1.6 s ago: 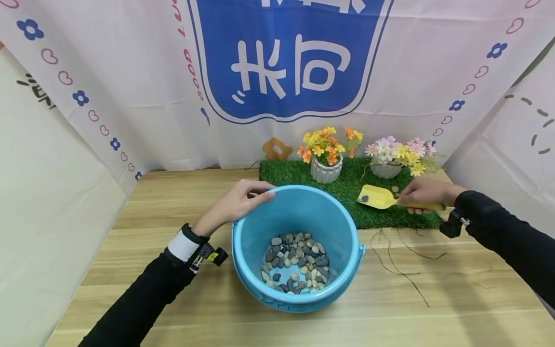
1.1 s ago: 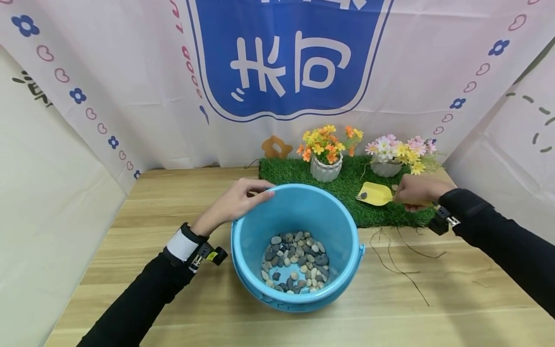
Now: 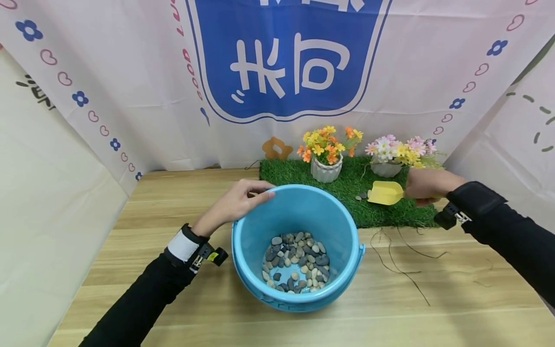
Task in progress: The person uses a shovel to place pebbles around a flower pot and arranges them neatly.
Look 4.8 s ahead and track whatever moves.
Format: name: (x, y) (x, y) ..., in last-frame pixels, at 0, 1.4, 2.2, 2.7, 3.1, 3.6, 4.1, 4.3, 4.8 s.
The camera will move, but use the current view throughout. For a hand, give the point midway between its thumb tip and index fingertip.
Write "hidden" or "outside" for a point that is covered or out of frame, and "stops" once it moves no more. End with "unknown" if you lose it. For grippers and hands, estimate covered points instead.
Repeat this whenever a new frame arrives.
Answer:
yellow shovel with wooden handle: (395, 194) (354, 177) (310, 216) (290, 221) (290, 236) (288, 244) (296, 253) (298, 260) (295, 263)
right hand: (402, 198) (365, 189) (318, 219) (300, 220) (294, 222) (286, 229) (298, 240) (303, 243) (304, 242)

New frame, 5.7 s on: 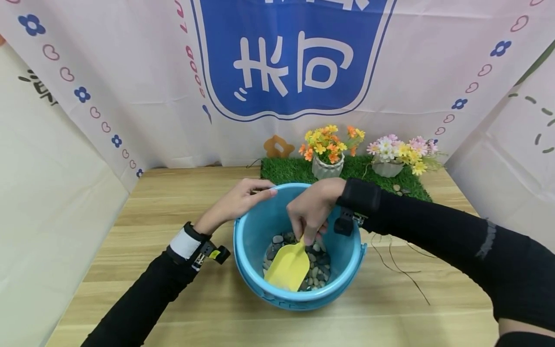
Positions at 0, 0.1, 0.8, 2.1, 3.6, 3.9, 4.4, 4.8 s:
yellow shovel with wooden handle: (294, 258) (294, 257) (296, 253) (309, 232) (377, 186) (382, 191) (382, 198) (388, 198)
round beige pebble: (284, 286) (284, 287) (285, 285) (283, 259) (346, 190) (353, 191) (355, 196) (361, 197)
right hand: (304, 240) (303, 242) (304, 238) (324, 223) (388, 189) (389, 195) (388, 203) (391, 202)

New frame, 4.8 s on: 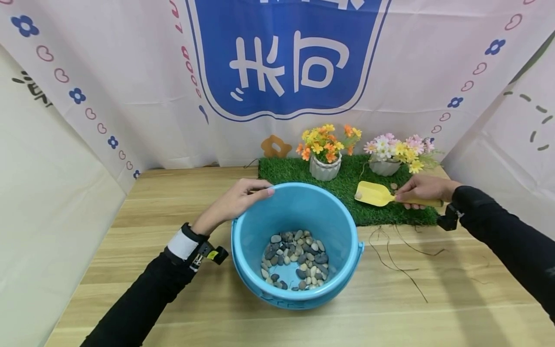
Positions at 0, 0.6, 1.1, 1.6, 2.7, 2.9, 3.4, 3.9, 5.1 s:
yellow shovel with wooden handle: (385, 197) (384, 196) (382, 195) (381, 195) (374, 172) (362, 171) (327, 195) (302, 221) (298, 253)
right hand: (388, 201) (388, 200) (384, 199) (383, 198) (382, 180) (372, 179) (334, 197) (312, 215) (293, 236)

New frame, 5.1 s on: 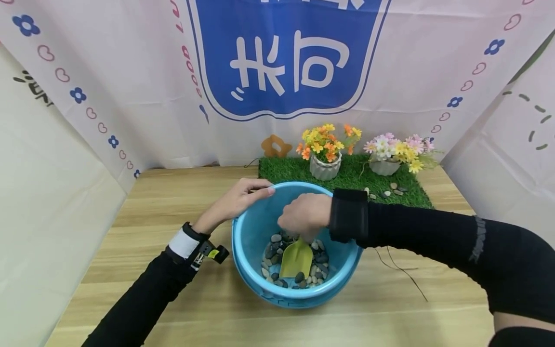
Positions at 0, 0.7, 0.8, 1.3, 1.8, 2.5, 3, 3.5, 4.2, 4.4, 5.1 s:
yellow shovel with wooden handle: (298, 252) (297, 262) (296, 262) (292, 258) (293, 254) (291, 248) (290, 245) (291, 243) (313, 228) (320, 225) (346, 205)
oval dark gray pebble: (299, 278) (288, 270) (286, 280) (282, 284) (279, 284) (270, 278) (265, 273) (264, 271) (281, 251) (287, 246) (311, 217)
right hand: (293, 235) (302, 249) (303, 249) (299, 242) (300, 241) (304, 235) (305, 232) (304, 230) (327, 220) (334, 217) (356, 201)

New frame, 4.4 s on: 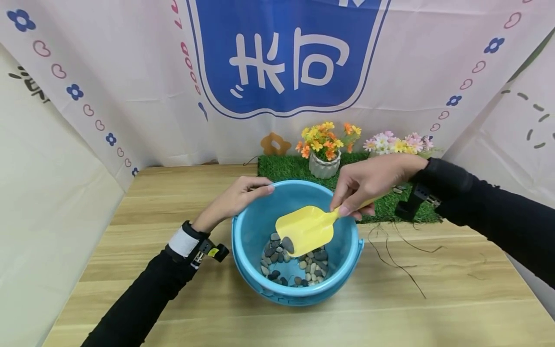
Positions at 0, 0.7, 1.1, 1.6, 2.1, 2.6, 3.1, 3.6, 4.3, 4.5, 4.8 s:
yellow shovel with wooden handle: (320, 224) (346, 203) (357, 193) (370, 185) (374, 184) (376, 189) (378, 193) stops
oval dark gray pebble: (288, 245) (312, 216) (322, 200) (334, 188) (341, 184) (345, 186) (349, 190) stops
right hand: (334, 216) (356, 200) (368, 192) (380, 188) (384, 189) (383, 192) (389, 198) (387, 198) (385, 197) stops

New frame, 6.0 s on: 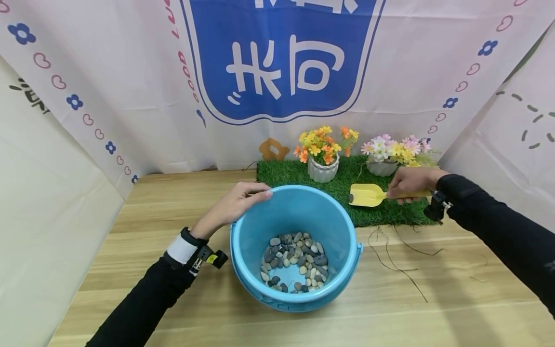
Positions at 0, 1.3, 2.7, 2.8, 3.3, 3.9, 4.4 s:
yellow shovel with wooden handle: (377, 196) (373, 190) (311, 195) (306, 201) (295, 235) (296, 245) (294, 242)
right hand: (379, 196) (377, 193) (318, 199) (313, 205) (301, 229) (300, 225) (287, 226)

